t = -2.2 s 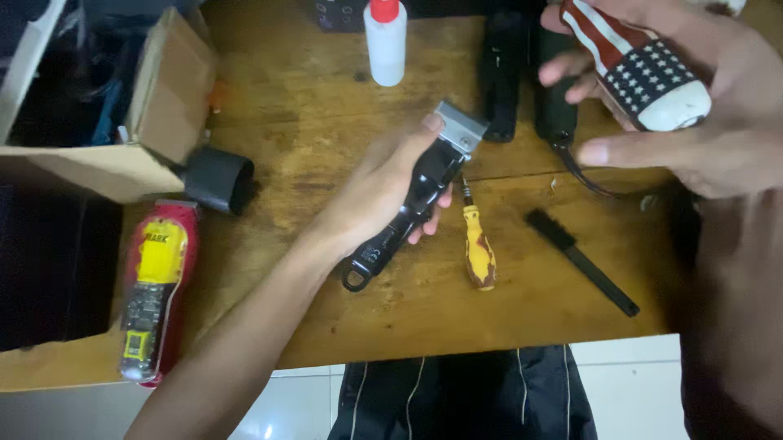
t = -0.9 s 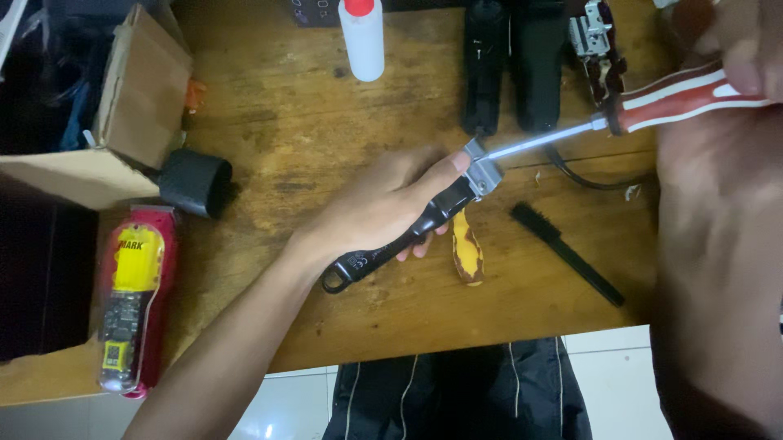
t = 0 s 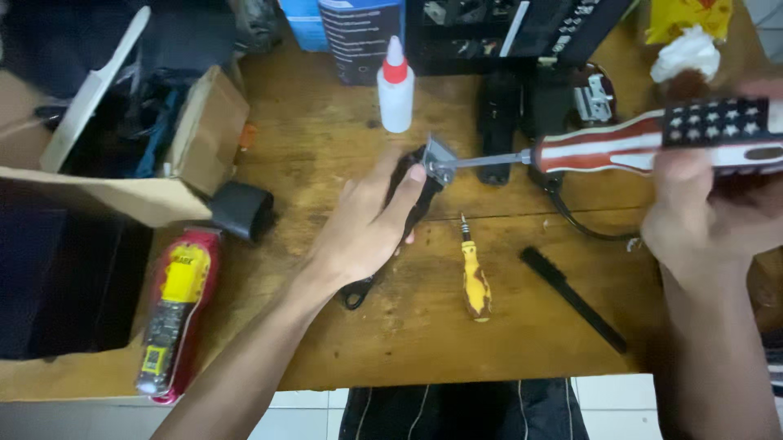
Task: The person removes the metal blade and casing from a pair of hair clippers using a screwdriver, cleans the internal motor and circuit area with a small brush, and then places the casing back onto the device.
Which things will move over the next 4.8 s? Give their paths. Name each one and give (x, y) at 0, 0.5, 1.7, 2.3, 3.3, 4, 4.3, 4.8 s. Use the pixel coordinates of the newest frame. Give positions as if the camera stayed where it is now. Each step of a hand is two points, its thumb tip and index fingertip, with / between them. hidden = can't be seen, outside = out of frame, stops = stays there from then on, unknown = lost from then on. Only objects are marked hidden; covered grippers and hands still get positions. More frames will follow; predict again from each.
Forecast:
black hair clipper with metal blade: (399, 214) (386, 173) (458, 238) (485, 264) (471, 252) (418, 262) (405, 257) (407, 261)
American flag screwdriver: (612, 147) (596, 123) (634, 374) (606, 403) (587, 404) (609, 223) (574, 241) (553, 239)
left hand: (422, 170)/(421, 168) (396, 153)/(392, 147) (460, 264)/(446, 217) (448, 263)/(447, 242) (448, 247)/(432, 236) (446, 259)/(460, 239) (423, 246)/(452, 228) (420, 240)/(452, 231)
right hand: (666, 158)/(707, 115) (754, 116)/(682, 101) (717, 341)/(689, 328) (702, 371)/(681, 358) (681, 391)/(668, 372) (632, 264)/(659, 252) (588, 269)/(624, 247) (574, 268)/(599, 242)

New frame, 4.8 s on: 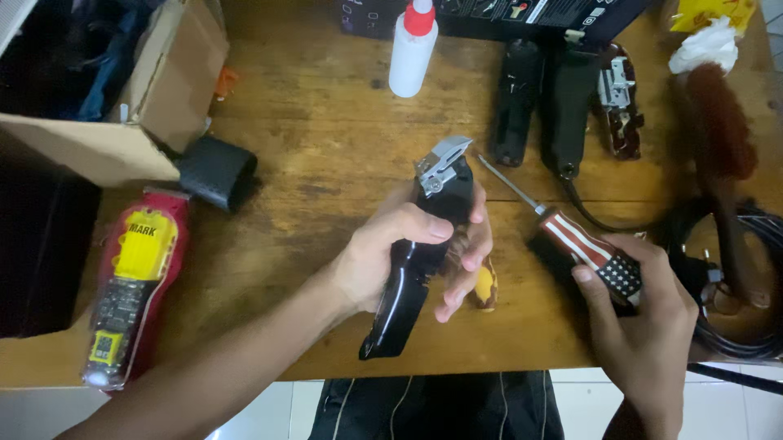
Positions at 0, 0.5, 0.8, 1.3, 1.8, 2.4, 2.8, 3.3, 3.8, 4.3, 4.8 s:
black hair clipper with metal blade: (417, 251) (427, 248) (406, 229) (418, 213) (544, 196) (535, 208) (545, 217) (548, 215) (548, 217) (541, 212) (541, 213)
American flag screwdriver: (569, 236) (563, 237) (589, 251) stops
left hand: (439, 229)/(470, 220) (442, 227)/(472, 215) (410, 203)/(452, 198) (420, 204)/(468, 188) (519, 260)/(538, 186) (516, 249)/(557, 205) (524, 268)/(563, 223) (526, 281)/(560, 240) (525, 276)/(558, 227) (523, 270)/(550, 236) (519, 266)/(552, 236)
right hand: (578, 265)/(608, 240) (589, 264)/(605, 235) (509, 321)/(542, 286) (399, 320)/(438, 275) (513, 289)/(535, 260) (496, 293)/(562, 285) (506, 297)/(566, 293) (515, 296)/(572, 286) (518, 296)/(572, 288) (510, 292)/(564, 288) (509, 294)/(563, 288)

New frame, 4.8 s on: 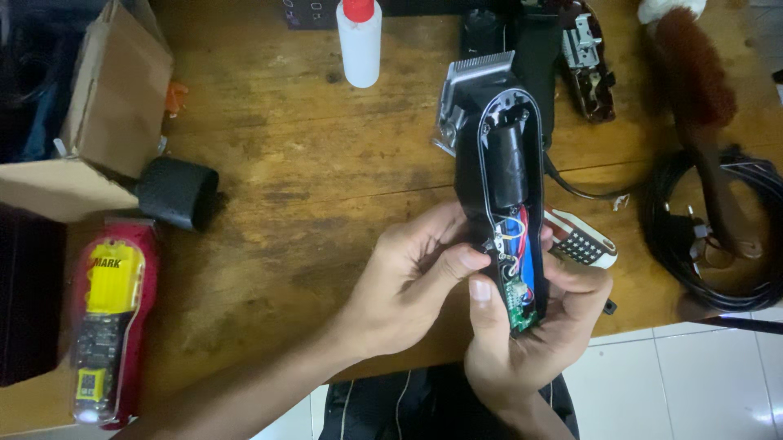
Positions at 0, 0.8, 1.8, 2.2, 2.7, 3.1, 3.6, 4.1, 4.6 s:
black hair clipper with metal blade: (503, 193) (497, 198) (507, 199) (506, 198) (494, 201) (347, 185) (424, 206) (446, 206) (478, 274)
small black brush: (609, 307) (609, 307) (609, 307) (609, 307) (609, 307) (609, 307) (609, 307) (567, 236) (703, 348)
left hand: (484, 252)/(516, 216) (479, 252)/(508, 222) (491, 274)/(519, 222) (490, 264)/(516, 224) (451, 250)/(494, 237) (290, 170)/(386, 186) (421, 194)/(432, 205) (459, 232)/(457, 201) (501, 314)/(501, 250)
right hand: (481, 281)/(536, 267) (479, 287)/(537, 275) (498, 286)/(550, 275) (493, 285)/(548, 271) (479, 286)/(534, 272) (389, 320)/(436, 249) (688, 295)/(709, 298) (572, 297)/(597, 272) (720, 341)/(727, 341)

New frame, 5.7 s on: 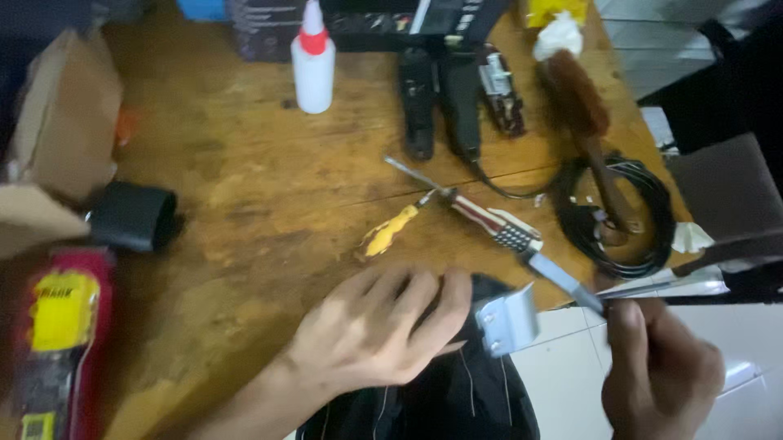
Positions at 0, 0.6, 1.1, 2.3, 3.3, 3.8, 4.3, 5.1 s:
black hair clipper with metal blade: (487, 324) (522, 355) (522, 369) (527, 347) (597, 351) (586, 337) (506, 311) (535, 305)
small black brush: (575, 287) outside (759, 379) (714, 380) (725, 371) (744, 321) (715, 307) (690, 302)
left hand: (471, 314)/(464, 277) (482, 330)/(502, 299) (496, 383)/(504, 316) (509, 373)/(515, 302) (557, 314)/(580, 294) (554, 359)/(576, 286) (491, 331)/(493, 266) (518, 329)/(524, 265)
right hand: (642, 319)/(621, 346) (709, 356)/(708, 394) (698, 350)/(702, 400) (665, 344)/(665, 392) (693, 345)/(673, 387) (748, 351)/(693, 380) (643, 347)/(640, 372) (639, 344)/(628, 379)

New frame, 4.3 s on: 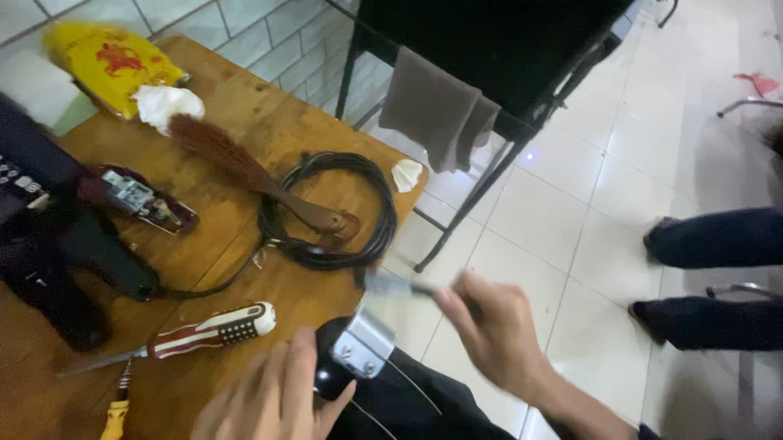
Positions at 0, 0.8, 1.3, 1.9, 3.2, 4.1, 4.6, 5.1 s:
black hair clipper with metal blade: (343, 361) (345, 349) (342, 363) (343, 359) outside outside outside outside
small black brush: (410, 287) (396, 293) (394, 307) (394, 290) (215, 380) (215, 380) (215, 380) outside
large brown wooden brush: (259, 178) (259, 178) (259, 178) (259, 178) (259, 178) (318, 155) (273, 189) hidden
left hand: (343, 388)/(301, 335) (349, 378)/(307, 329) (343, 395)/(308, 334) (347, 388)/(308, 330) outside/(134, 431) outside/(228, 426) outside outside
right hand: (446, 310)/(464, 327) (445, 307)/(463, 337) (437, 309)/(452, 338) (455, 303)/(462, 327) (361, 210)/(363, 201) (381, 174)/(374, 155) (345, 204)/(336, 186) (334, 402)/(335, 385)

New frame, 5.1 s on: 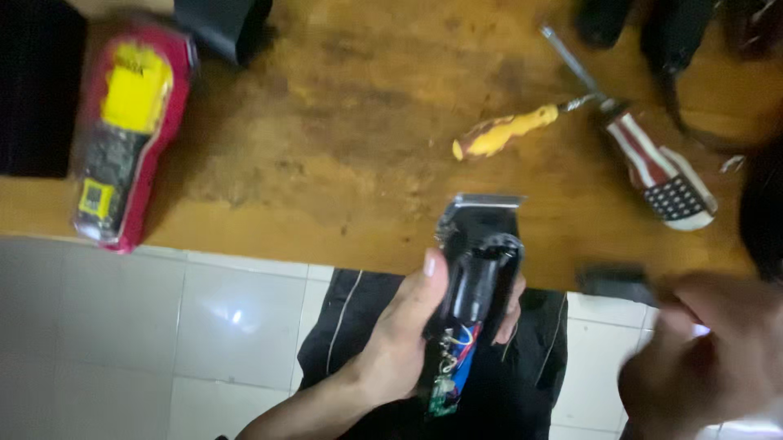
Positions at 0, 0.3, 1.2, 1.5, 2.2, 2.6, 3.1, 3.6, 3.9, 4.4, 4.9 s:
black hair clipper with metal blade: (471, 299) (495, 337) (522, 357) (514, 370) (514, 371) (519, 367) (529, 382) (514, 361) (517, 384) (549, 386) (559, 352)
small black brush: (636, 287) (592, 307) (622, 370) (605, 370) (589, 365) (610, 391) (628, 379) (623, 367) (590, 429) outside (555, 405)
left hand: (421, 248)/(507, 286) (470, 288)/(514, 345) (512, 327)/(522, 317) (503, 305)/(531, 343) (504, 318)/(524, 358) (508, 323)/(525, 335) (508, 306)/(533, 370) (518, 319)/(543, 365) (516, 320)/(543, 369) (536, 309)/(575, 357) (527, 292)/(570, 328)
right hand: (580, 295)/(602, 288) (614, 307)/(611, 313) (605, 359)/(631, 330) (623, 327)/(655, 300) (622, 307)/(633, 306) (621, 341)/(621, 339) (650, 336)/(654, 338) (649, 371)/(637, 361) (640, 356)/(628, 346) (623, 350)/(621, 340) (606, 352)/(615, 341)

